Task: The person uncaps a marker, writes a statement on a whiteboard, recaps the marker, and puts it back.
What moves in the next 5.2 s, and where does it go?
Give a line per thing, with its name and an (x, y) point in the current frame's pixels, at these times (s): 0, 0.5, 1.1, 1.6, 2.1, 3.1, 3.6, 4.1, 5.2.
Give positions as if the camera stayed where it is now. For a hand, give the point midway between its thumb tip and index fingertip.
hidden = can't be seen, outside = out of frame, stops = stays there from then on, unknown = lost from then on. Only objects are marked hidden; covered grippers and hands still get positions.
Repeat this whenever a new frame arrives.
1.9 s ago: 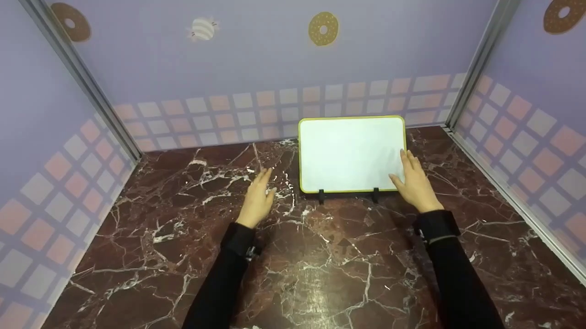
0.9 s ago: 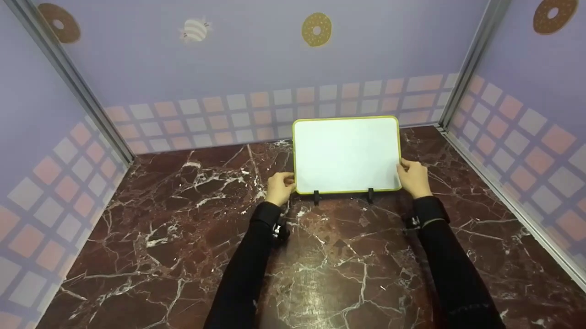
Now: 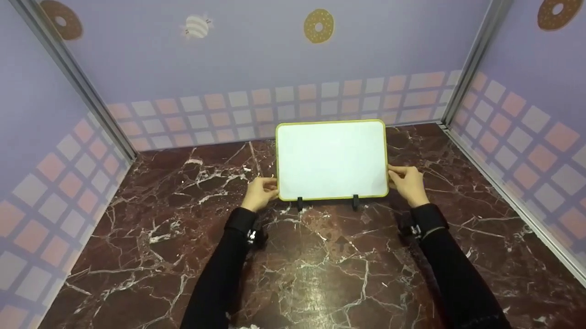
yellow-framed whiteboard on stand: (331, 160) (312, 168) (303, 172) stops
white marker: hidden (420, 203) (420, 203) (420, 203) (420, 203) (414, 177) (361, 173) (323, 207) (332, 186)
blue marker cap: hidden (421, 184) (421, 184) (421, 184) (416, 177) (407, 163) (344, 161) (304, 209) (259, 187)
left hand: (276, 182) (256, 193) (247, 200) (244, 193) (222, 179) (220, 181) (270, 178) (302, 204) (261, 183)
right hand: (385, 165) (366, 174) (358, 177) (371, 170) (404, 175) (418, 176) (365, 173) (330, 202) (336, 181)

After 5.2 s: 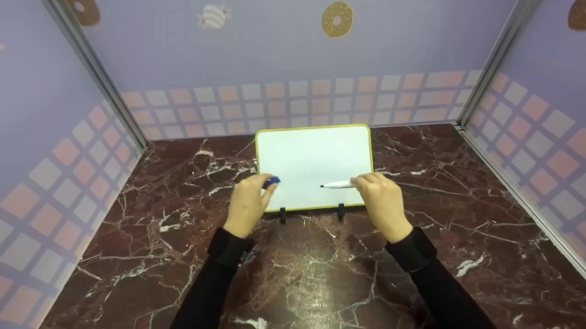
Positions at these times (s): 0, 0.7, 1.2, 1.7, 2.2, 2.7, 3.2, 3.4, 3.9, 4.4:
white marker: (349, 184) (352, 181) (352, 184) (348, 186) (326, 201) (329, 197) (333, 195) (335, 196) (320, 173) (298, 167)
blue marker cap: (272, 182) (233, 201) (232, 206) (232, 211) (231, 216) (231, 216) (231, 216) (231, 216) hidden hidden
left hand: (273, 177) (227, 197) (228, 204) (276, 175) (319, 202) (312, 199) (316, 199) (315, 198) (253, 177) (258, 188)
right hand: (349, 179) (354, 179) (354, 181) (350, 181) (330, 196) (337, 185) (327, 193) (330, 192) (310, 165) (282, 159)

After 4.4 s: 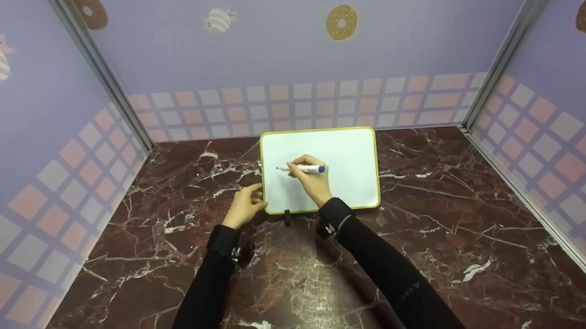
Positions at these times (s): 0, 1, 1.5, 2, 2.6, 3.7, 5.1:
white marker: (302, 169) (299, 173) (303, 170) (303, 165) (308, 173) (314, 173) (326, 166)
right hand: (287, 161) (285, 170) (290, 165) (289, 158) (295, 169) (302, 169) (312, 159)

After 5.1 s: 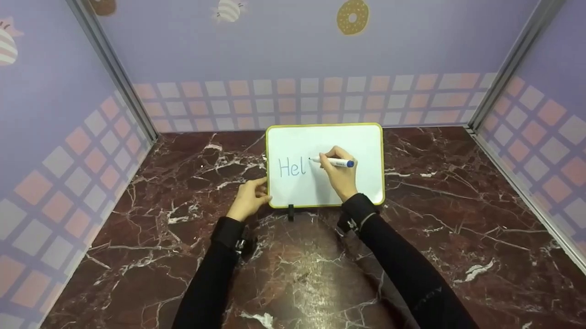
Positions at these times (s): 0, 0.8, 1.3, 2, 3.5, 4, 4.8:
white marker: (332, 162) (336, 167) (339, 165) (339, 165) (360, 164) (365, 161) (369, 165)
right hand: (319, 154) (324, 162) (327, 159) (327, 159) (351, 159) (357, 154) (362, 160)

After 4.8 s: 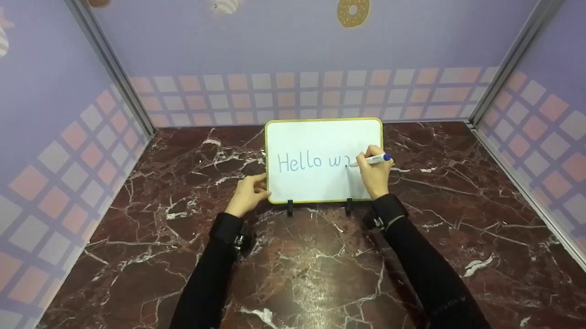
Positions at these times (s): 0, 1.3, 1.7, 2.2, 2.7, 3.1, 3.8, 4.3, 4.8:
white marker: (369, 161) (380, 159) (389, 155) (386, 156) (397, 157) (394, 156) (395, 150) (398, 158) (401, 150)
right hand: (362, 155) (372, 153) (381, 147) (378, 149) (390, 151) (385, 150) (386, 142) (392, 152) (391, 142)

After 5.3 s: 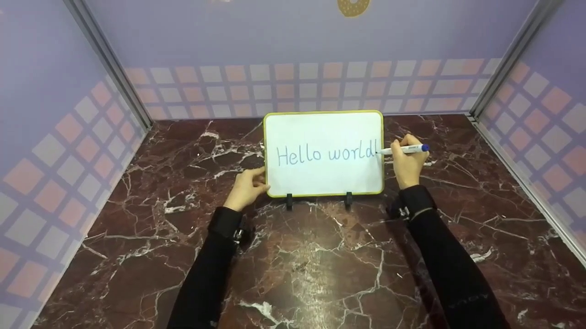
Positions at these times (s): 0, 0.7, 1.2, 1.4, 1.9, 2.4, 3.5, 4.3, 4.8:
white marker: (403, 150) (407, 149) (439, 150) (444, 151) (441, 154) (387, 167) (361, 178) (341, 162) (339, 162)
blue marker cap: hidden hidden hidden (236, 200) (239, 189) (308, 182) (324, 184) (309, 171) (312, 167)
left hand: (265, 173) (265, 173) (258, 171) (237, 180) (235, 184) (305, 178) (323, 180) (307, 169) (305, 160)
right hand: (396, 144) (400, 144) (429, 140) (434, 141) (429, 143) (373, 159) (344, 173) (346, 154) (341, 156)

